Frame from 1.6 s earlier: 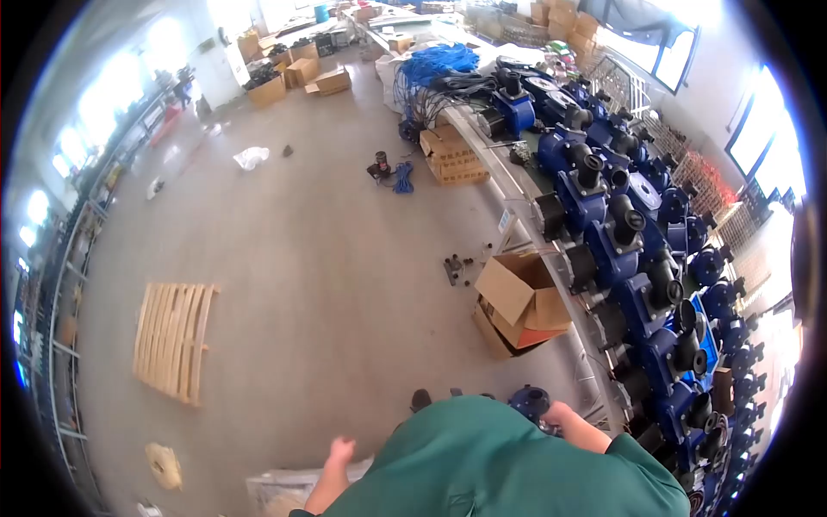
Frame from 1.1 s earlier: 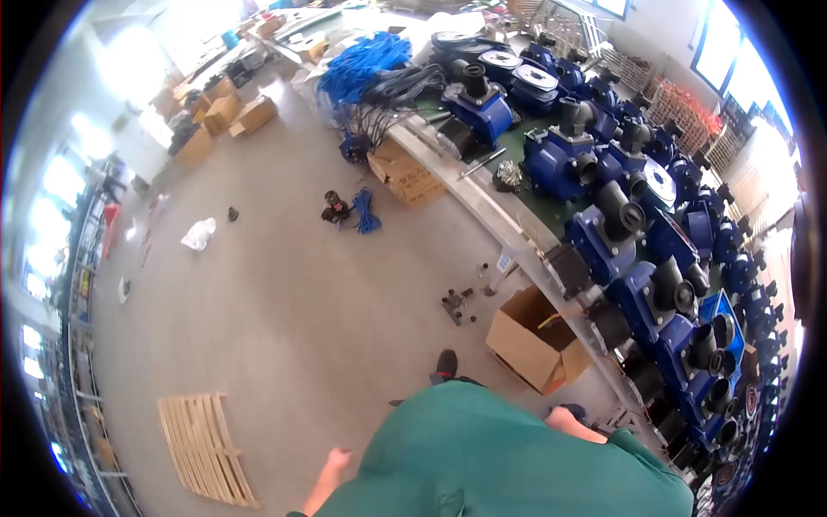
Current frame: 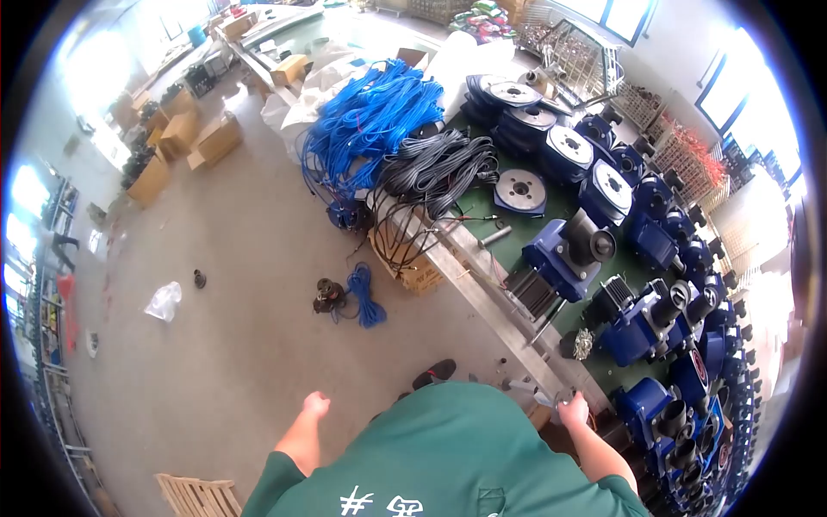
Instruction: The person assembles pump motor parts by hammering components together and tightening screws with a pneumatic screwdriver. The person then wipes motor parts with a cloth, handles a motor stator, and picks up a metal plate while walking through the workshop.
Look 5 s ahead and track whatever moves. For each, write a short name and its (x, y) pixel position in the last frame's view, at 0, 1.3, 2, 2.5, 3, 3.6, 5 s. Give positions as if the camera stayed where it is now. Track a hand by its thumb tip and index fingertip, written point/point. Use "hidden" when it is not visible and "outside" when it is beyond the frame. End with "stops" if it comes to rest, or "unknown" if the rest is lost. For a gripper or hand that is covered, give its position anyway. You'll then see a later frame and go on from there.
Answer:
motor rotor with round silver end cover: (565, 399) (490, 419) (465, 421) (478, 410) (491, 398) (465, 431) (457, 414)
bundle of black power cables: (442, 168) (442, 168) (464, 166) (457, 164) (448, 150) (447, 151) (455, 152)
left hand: (329, 401)/(325, 400) (499, 160)/(499, 163) (491, 153)/(494, 146) (481, 182)/(490, 163) (468, 155)/(474, 145) (469, 162)/(477, 140) (499, 222)/(509, 216)
right hand: (562, 404)/(575, 396) (486, 416)/(495, 425) (460, 418)/(468, 431) (460, 419)/(466, 430) (494, 399)/(503, 405) (461, 428)/(470, 440) (459, 412)/(469, 426)

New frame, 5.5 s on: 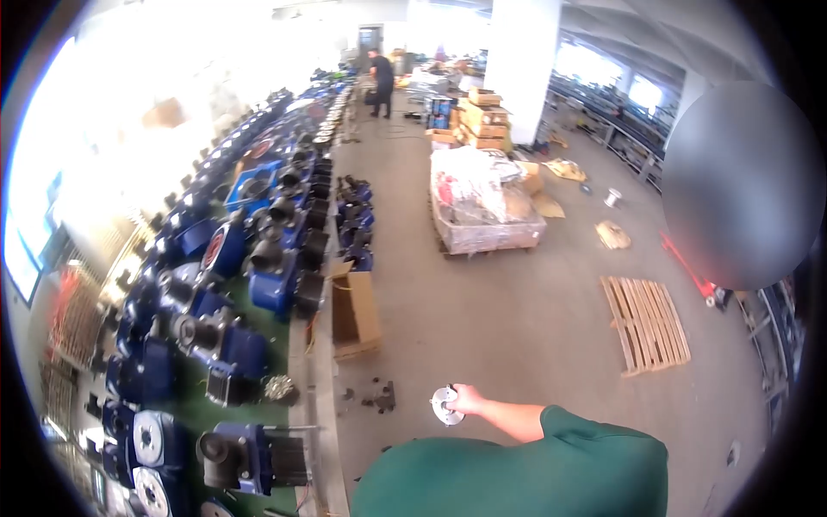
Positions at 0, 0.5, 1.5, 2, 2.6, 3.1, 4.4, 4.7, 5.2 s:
motor rotor with round silver end cover: (489, 431) (547, 433) (548, 377) (546, 337) (545, 285) (544, 250) (579, 264) (581, 267) (582, 271)
small black seal ring: hidden hidden hidden hidden hidden (542, 249) (580, 265) stops

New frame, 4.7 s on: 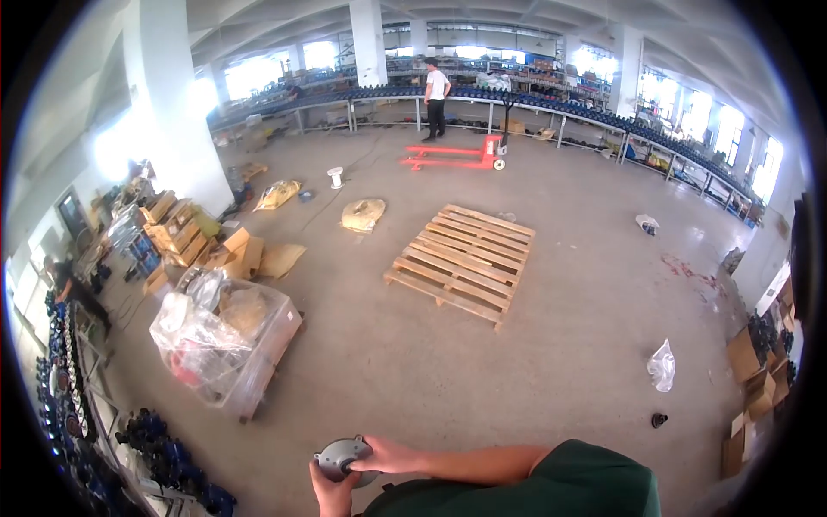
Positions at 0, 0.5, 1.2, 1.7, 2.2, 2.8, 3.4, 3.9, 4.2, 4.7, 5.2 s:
motor rotor with round silver end cover: (344, 461) (351, 464) (354, 463) (352, 464) (341, 466) (294, 482) (241, 513) (218, 513) (196, 481) (152, 433) (115, 401)
small black seal ring: (348, 465) (351, 466) (356, 468) (355, 470) (345, 472) (297, 488) (246, 516) (223, 516) (199, 484) (154, 436) (117, 403)
left hand: (351, 472)/(326, 454) (349, 471)/(329, 458) (348, 468)/(336, 462) (360, 474)/(330, 464) (343, 472)/(322, 468) (297, 492)/(277, 482) outside/(232, 510) outside/(207, 516) (198, 487)/(188, 485) (149, 436)/(146, 438) (116, 405)/(114, 407)
right hand: (352, 465)/(352, 448) (353, 464)/(354, 450) (358, 465)/(357, 453) (364, 468)/(360, 450) (347, 469)/(349, 454) (301, 482)/(298, 470) outside/(238, 501) (226, 516)/(220, 501) (201, 484)/(197, 472) (155, 433)/(155, 426) (116, 402)/(117, 398)

